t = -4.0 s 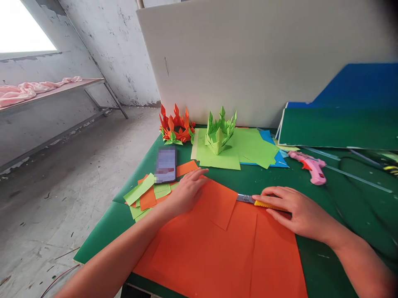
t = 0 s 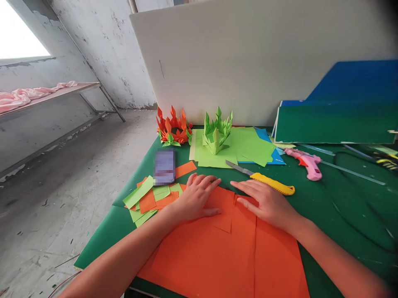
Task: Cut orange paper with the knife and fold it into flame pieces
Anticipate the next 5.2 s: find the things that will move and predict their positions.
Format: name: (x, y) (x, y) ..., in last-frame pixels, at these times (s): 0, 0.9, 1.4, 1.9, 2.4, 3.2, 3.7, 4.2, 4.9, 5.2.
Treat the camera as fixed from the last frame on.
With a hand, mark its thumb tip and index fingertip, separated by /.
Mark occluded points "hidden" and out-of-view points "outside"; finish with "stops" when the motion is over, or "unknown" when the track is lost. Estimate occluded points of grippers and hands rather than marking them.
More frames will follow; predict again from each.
orange paper piece: hidden hidden hidden (216, 170) (242, 159) (227, 192) (226, 197) (227, 194) (232, 196) (232, 196)
stack of small orange paper pieces: (213, 207) (212, 199) (205, 190) (223, 220) (218, 241) stops
left hand: (224, 213)/(224, 182) (206, 182)/(212, 180) (199, 171)/(205, 169) (218, 197)/(227, 192) (219, 189)/(220, 186) (216, 192)/(214, 180) (208, 177)/(215, 176) (224, 190)/(219, 182) (220, 185)/(217, 185) (220, 186)/(216, 184)
right hand: (241, 197)/(231, 183) (235, 219)/(229, 181) (234, 201)/(226, 181) (248, 179)/(240, 168) (269, 168)/(276, 159) (244, 189)/(239, 183) (245, 186)/(249, 192) (241, 189)/(234, 173) (236, 192)/(234, 175) (235, 191)/(235, 174)

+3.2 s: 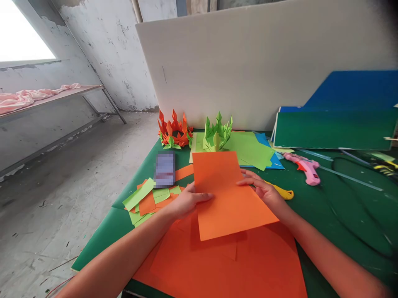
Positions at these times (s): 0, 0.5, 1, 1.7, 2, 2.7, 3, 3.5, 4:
left hand: (216, 195)/(213, 183) (208, 180)/(215, 179) (224, 194)/(219, 185) (220, 188)/(216, 188) (220, 189)/(216, 187) (218, 191)/(220, 188) (216, 191)/(216, 187) (211, 192)/(213, 189) (210, 195)/(213, 190)
right hand: (243, 193)/(239, 186) (245, 190)/(248, 195) (240, 192)/(234, 176) (235, 195)/(234, 178) (235, 195)/(234, 177) (235, 195)/(234, 177) (235, 192)/(241, 169) (224, 218)/(211, 211) (224, 221)/(211, 212)

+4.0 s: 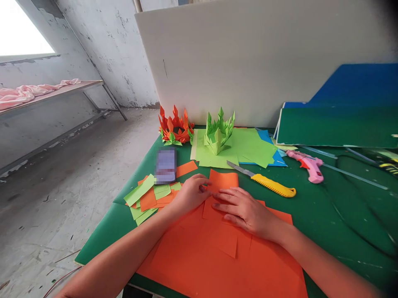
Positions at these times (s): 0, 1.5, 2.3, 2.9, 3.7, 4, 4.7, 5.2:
yellow utility knife: (262, 180) (262, 180) (262, 180) (262, 180) (258, 177) (263, 180) (255, 192) (255, 192)
orange paper piece: (223, 195) (224, 195) (224, 196) (225, 197) (220, 194) (225, 196) (215, 196) (219, 203)
left hand: (211, 191)/(214, 187) (208, 198)/(215, 196) (207, 199)/(214, 196) (207, 199)/(214, 196) (207, 187)/(211, 191) (213, 204)/(204, 201) (216, 199)/(207, 199) (219, 212)/(226, 194)
right hand: (224, 217)/(212, 208) (226, 213)/(211, 206) (250, 221)/(247, 235) (245, 182)/(239, 180) (258, 180)/(253, 166) (266, 185)/(255, 173) (264, 195)/(246, 189) (260, 194)/(247, 188)

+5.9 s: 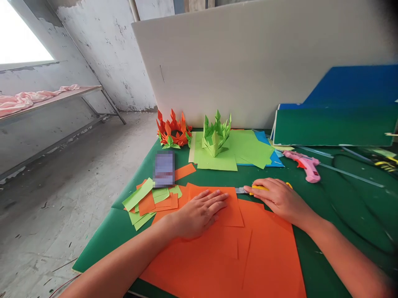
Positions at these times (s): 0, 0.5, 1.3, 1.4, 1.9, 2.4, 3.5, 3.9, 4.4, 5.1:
yellow utility knife: (255, 189) (256, 186) (254, 183) (253, 183) (235, 179) (223, 177) (266, 176) stops
orange paper piece: (218, 205) (217, 206) (217, 206) (217, 206) (217, 206) (217, 207) (215, 210) (217, 217) (219, 218) (221, 221)
large orange paper sheet: (199, 257) (199, 257) (199, 257) (199, 257) (199, 257) (199, 257) (229, 258) (235, 259) stops
left hand: (218, 217)/(229, 206) (218, 219)/(231, 206) (219, 219)/(234, 206) (220, 220)/(234, 206) (219, 220)/(233, 206) (219, 220)/(232, 206) (212, 205)/(214, 187) (212, 200)/(213, 199) (228, 251)/(229, 208) (226, 250)/(222, 221)
right hand: (258, 193)/(243, 188) (259, 190)/(244, 186) (256, 188)/(242, 184) (254, 187)/(240, 184) (236, 182)/(224, 182) (223, 181)/(213, 181) (244, 183)/(239, 174) (242, 189)/(234, 180) (244, 185)/(233, 180) (239, 188)/(230, 185)

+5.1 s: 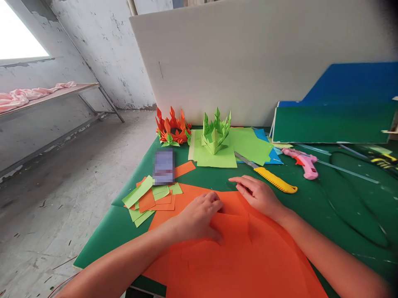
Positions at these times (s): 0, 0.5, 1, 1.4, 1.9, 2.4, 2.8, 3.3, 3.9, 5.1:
orange paper piece: (221, 217) (221, 217) (222, 201) (224, 200) (227, 202) (232, 202) (233, 203) (237, 202) (236, 204) (233, 207)
stack of small orange paper pieces: (218, 234) (217, 233) (217, 208) (218, 205) (223, 210) (239, 231) stops
left hand: (225, 245)/(222, 217) (226, 245)/(219, 218) (210, 183)/(208, 180) (216, 187)/(212, 183) (216, 186)/(205, 197) (208, 192)/(209, 183) (209, 190)/(209, 177) (221, 212)/(223, 208) (225, 223)/(221, 205) (225, 223)/(222, 187)
right hand: (239, 185)/(229, 182) (238, 186)/(229, 183) (246, 177)/(236, 174) (239, 181)/(241, 171) (241, 178)/(241, 177) (243, 176)/(238, 175) (243, 176)/(239, 175) (241, 178)/(240, 176) (235, 191)/(224, 189) (229, 208)/(219, 204)

